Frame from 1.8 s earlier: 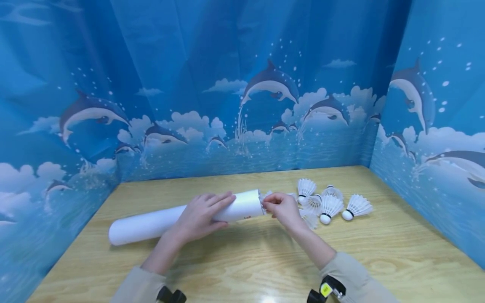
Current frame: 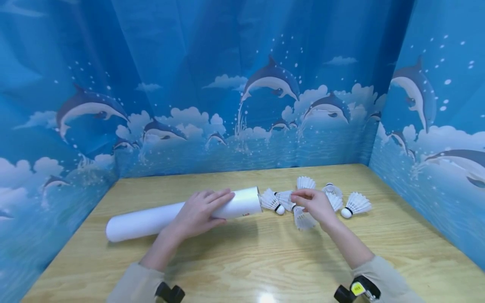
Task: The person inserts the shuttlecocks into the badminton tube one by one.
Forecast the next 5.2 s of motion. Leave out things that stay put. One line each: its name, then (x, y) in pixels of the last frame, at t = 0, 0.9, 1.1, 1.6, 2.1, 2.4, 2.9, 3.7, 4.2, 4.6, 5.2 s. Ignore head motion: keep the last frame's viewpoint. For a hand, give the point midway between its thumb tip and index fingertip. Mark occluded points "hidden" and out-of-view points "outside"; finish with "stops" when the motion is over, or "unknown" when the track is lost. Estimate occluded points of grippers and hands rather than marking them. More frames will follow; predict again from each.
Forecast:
white feather shuttlecock: (304, 218) (304, 217) (301, 216) (302, 211) (282, 203) (272, 202) (266, 202) (265, 202) hidden hidden hidden
right hand: (292, 196) (310, 213) (309, 212) (311, 207) (291, 201) (279, 201) (269, 201) (264, 202) (263, 202) (263, 202) (288, 196)

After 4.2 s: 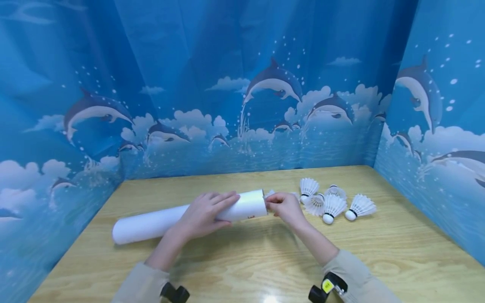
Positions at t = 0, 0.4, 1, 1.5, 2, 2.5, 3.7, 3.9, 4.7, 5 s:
white feather shuttlecock: (361, 207) (361, 207) (361, 207) (361, 207) (361, 207) (361, 207) (364, 206) (364, 203) (330, 199) (318, 200)
right hand: (266, 204) (265, 204) (290, 198) (325, 196) (356, 197) (372, 197) (375, 207) (375, 204) (342, 203) (328, 203)

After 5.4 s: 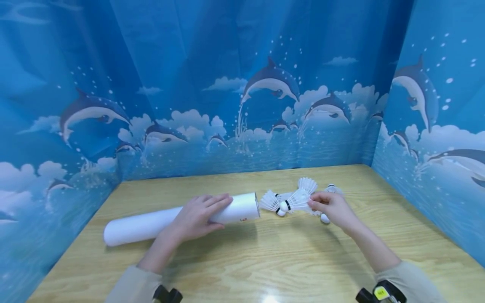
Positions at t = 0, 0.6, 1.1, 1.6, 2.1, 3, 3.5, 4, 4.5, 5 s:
white feather shuttlecock: (297, 201) (270, 202) (264, 202) (262, 201) (261, 202) hidden hidden hidden hidden hidden
right hand: (308, 202) (280, 205) (268, 207) (267, 203) (262, 205) (259, 209) (278, 202) (291, 197) stops

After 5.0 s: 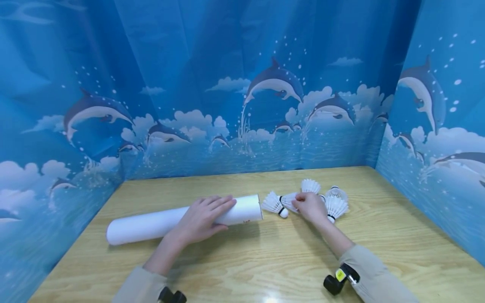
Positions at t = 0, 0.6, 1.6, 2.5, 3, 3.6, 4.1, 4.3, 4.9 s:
white feather shuttlecock: (288, 202) (295, 192) (272, 204) (267, 204) (267, 202) (266, 202) (262, 203) hidden hidden
right hand: (294, 202) (301, 192) (279, 207) (269, 210) (271, 204) (268, 205) (262, 208) (262, 209) (263, 212)

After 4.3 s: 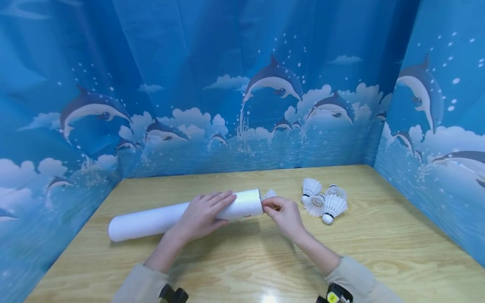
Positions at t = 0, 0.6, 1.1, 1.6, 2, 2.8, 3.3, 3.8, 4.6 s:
right hand: (261, 208) (261, 211) (264, 209) (279, 206) (301, 202) (339, 196) (344, 197) (343, 202) (347, 211)

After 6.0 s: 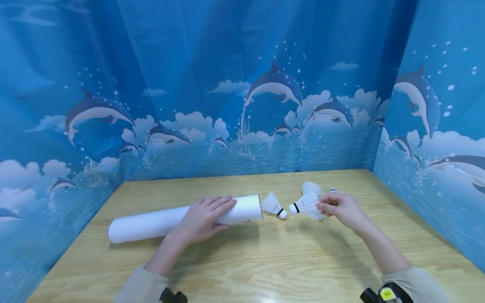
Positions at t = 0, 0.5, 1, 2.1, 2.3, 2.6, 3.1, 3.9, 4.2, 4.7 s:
white feather shuttlecock: (306, 205) (287, 205) (275, 203) (267, 204) (267, 204) (265, 206) (263, 207) hidden hidden hidden
right hand: (316, 205) (297, 205) (285, 204) (269, 206) (268, 207) (266, 209) (262, 210) (261, 213) (265, 211) (280, 202)

